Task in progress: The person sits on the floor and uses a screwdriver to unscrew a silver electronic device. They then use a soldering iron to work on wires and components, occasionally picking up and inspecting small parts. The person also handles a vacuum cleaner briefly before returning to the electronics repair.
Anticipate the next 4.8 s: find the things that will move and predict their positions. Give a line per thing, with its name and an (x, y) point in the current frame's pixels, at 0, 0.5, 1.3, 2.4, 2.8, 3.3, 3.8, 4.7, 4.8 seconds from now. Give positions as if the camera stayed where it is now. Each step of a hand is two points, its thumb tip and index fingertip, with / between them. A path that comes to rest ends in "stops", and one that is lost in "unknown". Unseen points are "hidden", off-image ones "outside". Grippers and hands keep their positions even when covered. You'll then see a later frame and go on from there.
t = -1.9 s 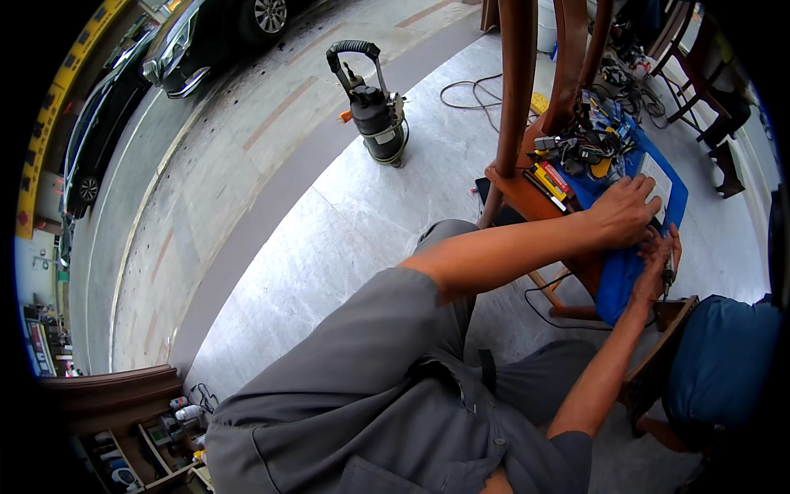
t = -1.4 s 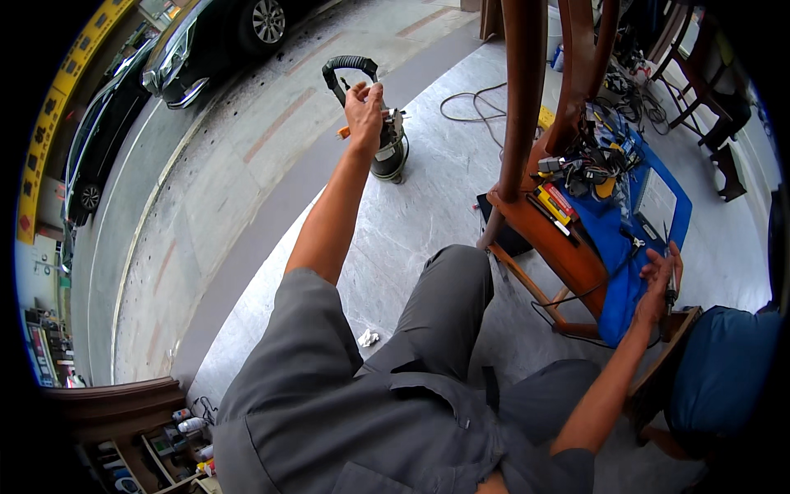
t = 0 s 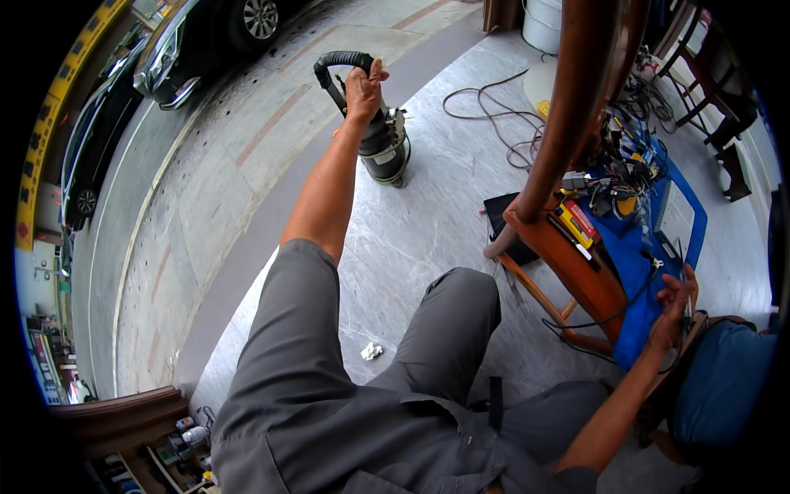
black cylindrical pump with carry handle: (380, 138) (377, 140) (363, 128) (372, 138) (368, 131) (369, 133) (372, 133) (374, 139) (379, 156)
left hand: (379, 60)/(381, 77) (365, 41)/(375, 54) (367, 43)/(381, 60) (394, 64)/(379, 74) (302, 38)/(336, 46) (317, 41)/(326, 61) (372, 53)/(366, 50) (371, 56)/(361, 49) (367, 59)/(362, 52)

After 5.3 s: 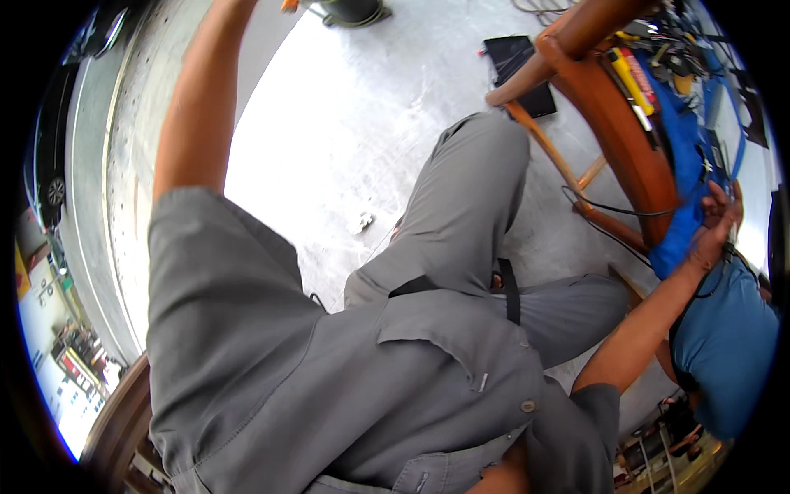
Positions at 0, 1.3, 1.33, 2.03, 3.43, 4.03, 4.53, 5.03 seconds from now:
slim black and silver snap-off knife: (632, 104) (632, 104) (632, 104) (632, 104) (632, 104) (632, 104) (643, 108) (681, 107)
right hand: (736, 208)/(731, 183) (730, 206)/(722, 181) (731, 205)/(722, 181) (739, 213)/(725, 178) (731, 200)/(724, 174) (735, 204)/(724, 173) (743, 225)/(724, 172) (742, 224)/(724, 172)

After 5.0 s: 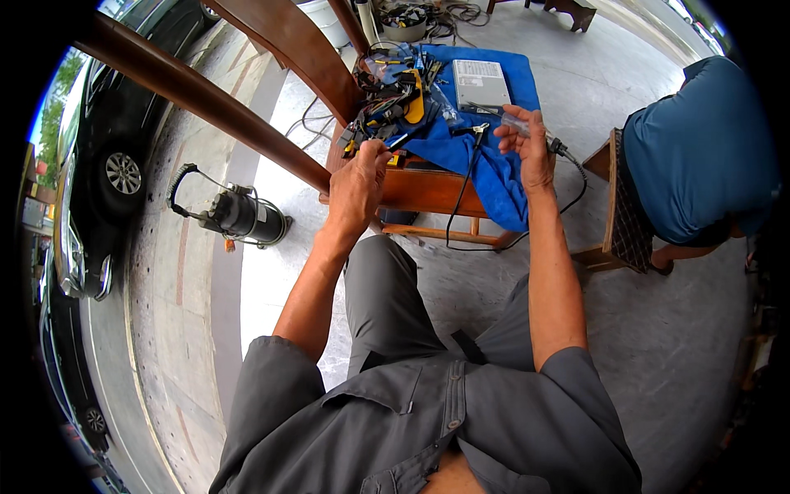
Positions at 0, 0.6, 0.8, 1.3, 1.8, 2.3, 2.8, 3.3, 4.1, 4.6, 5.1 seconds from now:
clear-handled test probe with black cord: (527, 131) (525, 135) (528, 139) (522, 139) (502, 160) (493, 163) (502, 154) (538, 133) stops
slim black and silver snap-off knife: (402, 140) (475, 120) (479, 131) (469, 122) (461, 124) (464, 131) (468, 107) (440, 116) (446, 113) stops
left hand: (390, 157)/(382, 150) (453, 130)/(458, 129) (464, 139)/(466, 138) (441, 120)/(452, 124) (448, 122)/(455, 125) (450, 117)/(456, 129) (453, 127)/(454, 125) (440, 132)/(451, 136) (442, 130)/(456, 135) (442, 131)/(456, 133) (441, 132)/(453, 129)
right hand: (537, 112)/(504, 109) (505, 119)/(496, 113) (499, 123)/(495, 117) (496, 128)/(495, 120) (469, 154)/(469, 144) (467, 158)/(466, 148) (473, 148)/(469, 139) (551, 121)/(522, 114) (533, 124)/(520, 114) (525, 126)/(513, 116) (524, 125)/(512, 114)

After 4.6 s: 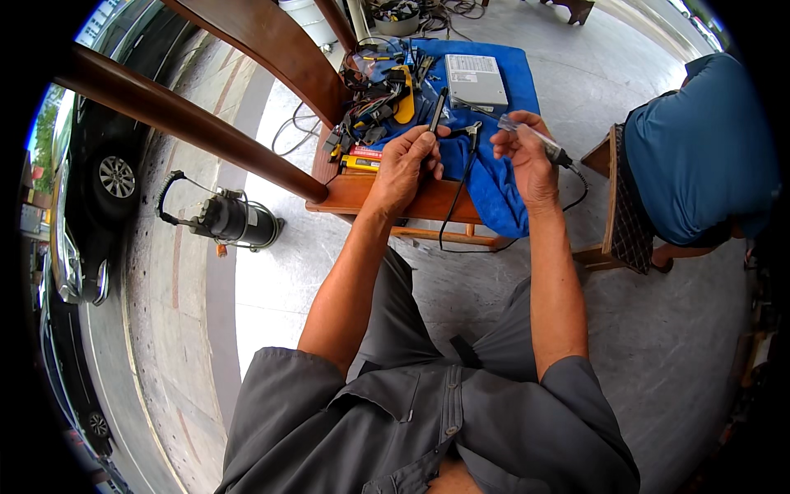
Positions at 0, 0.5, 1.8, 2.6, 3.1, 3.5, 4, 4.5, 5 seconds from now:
clear-handled test probe with black cord: (530, 135) (531, 137) (525, 130) (502, 137) (502, 136) (507, 137) stops
slim black and silver snap-off knife: (438, 112) (437, 113) (414, 99) (417, 109) stops
yellow utility knife: (360, 163) (360, 163) (360, 163) (360, 163) (377, 157) (392, 151) (396, 113) stops
wiring harness bundle with black connectors: (369, 115) (369, 115) (369, 115) (369, 115) (369, 115) (369, 115) (369, 115) (369, 115) (372, 97)
left hand: (433, 133)/(448, 134) (432, 134)/(445, 130) (413, 117)/(395, 112) (454, 182)/(447, 165) (391, 170)/(366, 157) (409, 158)/(383, 137) (385, 149)/(377, 133) (380, 164)/(372, 148) (362, 104)/(358, 90)
right hand: (522, 126)/(509, 116) (521, 126)/(508, 114) (514, 122)/(502, 111) (526, 121)/(487, 124) (514, 122)/(484, 123) (517, 122)/(486, 121) stops

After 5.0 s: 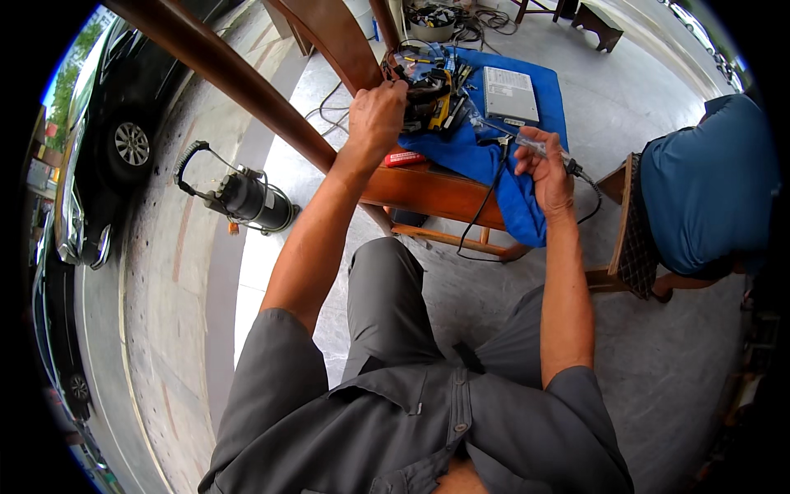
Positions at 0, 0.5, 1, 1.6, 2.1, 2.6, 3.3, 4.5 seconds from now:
clear-handled test probe with black cord: (541, 149) (550, 147) (557, 68) (545, 85) (530, 91) (540, 91) stops
wiring harness bundle with black connectors: (417, 96) (428, 47) (476, 69) (477, 81) (470, 87) (477, 85) (482, 86) (469, 77)
left hand: (405, 102)/(402, 88) (393, 38)/(398, 40) (440, 46)/(452, 47) (459, 62)/(460, 56) (474, 78)/(463, 63) (480, 88)/(464, 71) (484, 101)/(482, 69) (458, 59)/(473, 63)
right hand: (556, 136)/(523, 131) (554, 135)/(533, 125) (527, 51)/(530, 37) (504, 77)/(518, 53) (490, 88)/(501, 57) (499, 87)/(509, 65) (500, 91)/(513, 67) (503, 79)/(519, 68)

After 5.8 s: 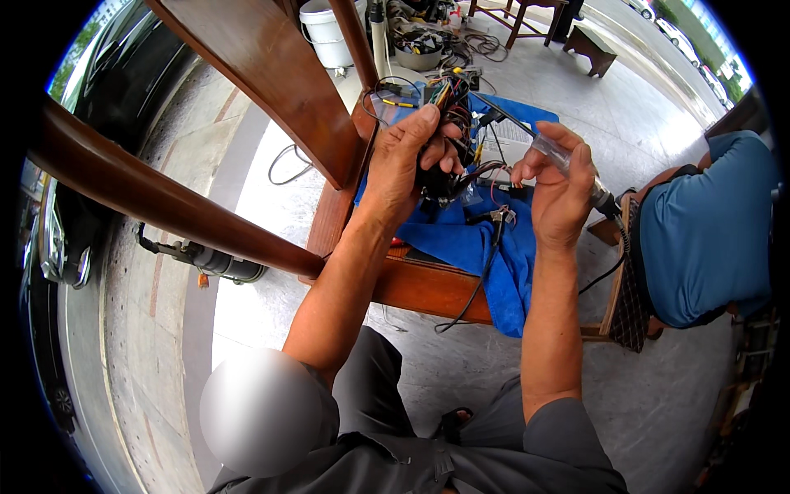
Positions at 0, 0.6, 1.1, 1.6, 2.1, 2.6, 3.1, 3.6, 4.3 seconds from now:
clear-handled test probe with black cord: (565, 163) (547, 165) (538, 168) (539, 165) (534, 170) (548, 161) (582, 156) (564, 158) (551, 160)
wiring harness bundle with black connectors: (452, 130) (485, 135) (482, 138) (478, 141) (473, 141) (449, 142) (378, 108) (352, 116) (386, 150)
left hand: (424, 106)/(455, 134) (469, 143)/(473, 176) (468, 139)/(478, 146) (457, 131)/(478, 137) (463, 134)/(470, 138) (421, 110)/(437, 129) (316, 82)/(348, 87) (357, 112)/(351, 103) (433, 183)/(416, 180)
right hand: (586, 148)/(538, 122) (497, 142)/(519, 117) (491, 149)/(511, 126) (495, 144)/(511, 123) (484, 152)/(502, 128) (546, 148)/(522, 111) (582, 131)/(569, 105) (549, 127)/(549, 104) (525, 130)/(532, 108)

